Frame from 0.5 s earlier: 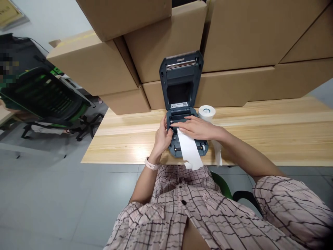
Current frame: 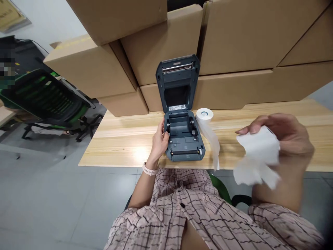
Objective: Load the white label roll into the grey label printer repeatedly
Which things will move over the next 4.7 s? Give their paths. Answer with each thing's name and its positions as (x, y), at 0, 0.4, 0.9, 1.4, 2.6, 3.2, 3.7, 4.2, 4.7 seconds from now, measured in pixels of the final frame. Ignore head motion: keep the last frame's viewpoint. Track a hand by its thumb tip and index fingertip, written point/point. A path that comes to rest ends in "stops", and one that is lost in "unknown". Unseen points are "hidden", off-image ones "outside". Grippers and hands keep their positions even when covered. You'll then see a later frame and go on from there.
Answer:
grey label printer: (180, 117) (180, 116) (180, 118) hidden (177, 117) (178, 117) (178, 114) (179, 116) (182, 135)
large white label roll: (204, 118) (204, 118) (205, 118) (202, 125) (177, 128) (178, 130) (180, 127) (179, 131) hidden
small white paper roll: (208, 133) (230, 134) stops

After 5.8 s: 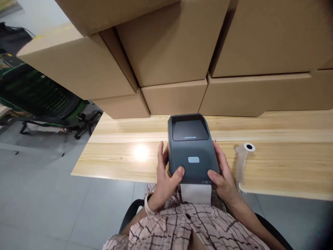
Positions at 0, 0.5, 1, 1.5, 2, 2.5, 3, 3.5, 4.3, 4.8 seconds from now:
grey label printer: (191, 149) (192, 156) (191, 152) (192, 153) (195, 146) (188, 128) stops
large white label roll: hidden hidden hidden hidden (189, 143) (189, 143) (187, 141) (246, 127) (221, 125) (221, 125)
small white paper roll: (247, 150) (247, 150) (247, 150) (247, 150) (247, 150) (247, 150) (247, 150) (247, 150) (247, 150) (278, 165)
left hand: (181, 168)/(161, 143) (183, 195)/(183, 203) (203, 205)/(199, 201) (171, 174)/(168, 151) (158, 142)/(158, 117) (175, 145)/(170, 129) (173, 146)/(174, 131) stops
right hand: (210, 169)/(213, 143) (211, 176)/(200, 161) (194, 170)/(190, 160) (221, 178)/(215, 151) (241, 154)/(231, 109) (201, 85)/(216, 52) (184, 150)/(177, 131) (234, 136)/(219, 102) (255, 151)/(247, 132) (273, 169)/(249, 155)

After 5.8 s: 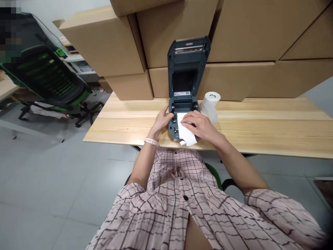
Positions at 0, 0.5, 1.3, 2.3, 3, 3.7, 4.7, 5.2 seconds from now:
grey label printer: (184, 101) (185, 98) (184, 97) (186, 97) (186, 111) (187, 112) (186, 112) (187, 99)
left hand: (174, 115)/(173, 103) (178, 111)/(168, 95) (184, 112)/(182, 102) (185, 133)/(163, 114) (181, 124)/(166, 111) (174, 134)/(171, 128) (162, 124)/(164, 123) (175, 111)/(171, 106)
right hand: (183, 122)/(180, 123) (188, 128)/(182, 127) (188, 130)/(181, 128) (222, 43)/(198, 49) (200, 121)/(203, 106) (200, 120)/(200, 107) (190, 122)/(187, 119) (212, 71)/(210, 50)

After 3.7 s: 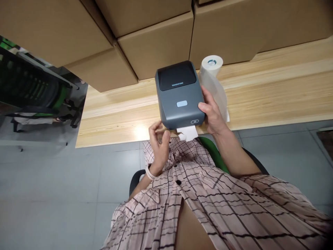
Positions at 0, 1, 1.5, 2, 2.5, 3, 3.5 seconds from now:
grey label printer: (180, 96) (177, 98) (176, 80) stops
small white paper roll: (178, 100) (178, 100) (178, 100) (178, 100) (191, 91) (231, 90) (229, 93)
left hand: (168, 129)/(164, 121) (151, 118)/(155, 115) (164, 97)/(159, 90) (167, 98)/(159, 88) (163, 103)/(159, 81) (163, 103)/(160, 85) (160, 102)/(154, 83)
right hand: (197, 105)/(196, 84) (185, 112)/(180, 106) (207, 22)/outside (174, 54)/(165, 55) (194, 100)/(174, 82) (228, 96)/(225, 87) (205, 77)/(202, 60)

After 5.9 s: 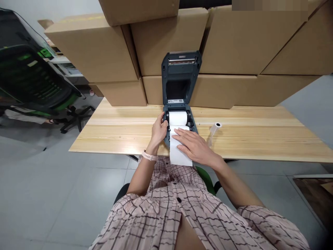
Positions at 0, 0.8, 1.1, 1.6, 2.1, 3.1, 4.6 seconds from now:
grey label printer: (178, 108) (181, 107) (182, 119) (180, 121) (180, 121) (180, 123) (182, 112)
left hand: (165, 121)/(165, 112) (184, 154)/(191, 146) (176, 165)/(186, 159) (173, 131)/(163, 121) (175, 133)/(165, 123) (186, 154)/(183, 156) (163, 108)/(163, 100)
right hand: (176, 147)/(169, 138) (211, 45)/(191, 54) (192, 124)/(183, 119) (190, 130)/(197, 117) (191, 130)/(196, 118) (186, 131)/(181, 127) (208, 103)/(201, 86)

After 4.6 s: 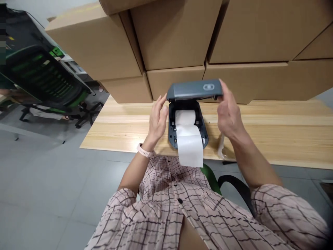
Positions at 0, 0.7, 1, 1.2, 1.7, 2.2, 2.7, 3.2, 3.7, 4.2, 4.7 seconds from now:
grey label printer: (188, 111) (186, 105) stops
large white label roll: (185, 117) (185, 117) (184, 117) (186, 118) (221, 99) (209, 105) stops
small white paper roll: (229, 125) (229, 125) (229, 125) (229, 125) (229, 125) (229, 125) (239, 126) (186, 122) stops
left hand: (167, 107)/(167, 97) (172, 122)/(172, 115) (172, 122)/(173, 117) (172, 122)/(173, 117) (172, 123)/(173, 116) (171, 123)/(173, 115) (172, 123)/(173, 116) (173, 121)/(173, 114) (174, 120)/(172, 113) (176, 119)/(172, 114) (177, 119)/(171, 114)
right hand: (220, 102)/(213, 80) (194, 69)/(198, 53) (177, 123)/(176, 112) (181, 125)/(174, 112) (220, 102)/(219, 83) (222, 109)/(224, 95) (236, 126)/(228, 121) (182, 127)/(178, 120) (186, 138)/(181, 136) (186, 140)/(179, 135) (186, 141)/(179, 137)

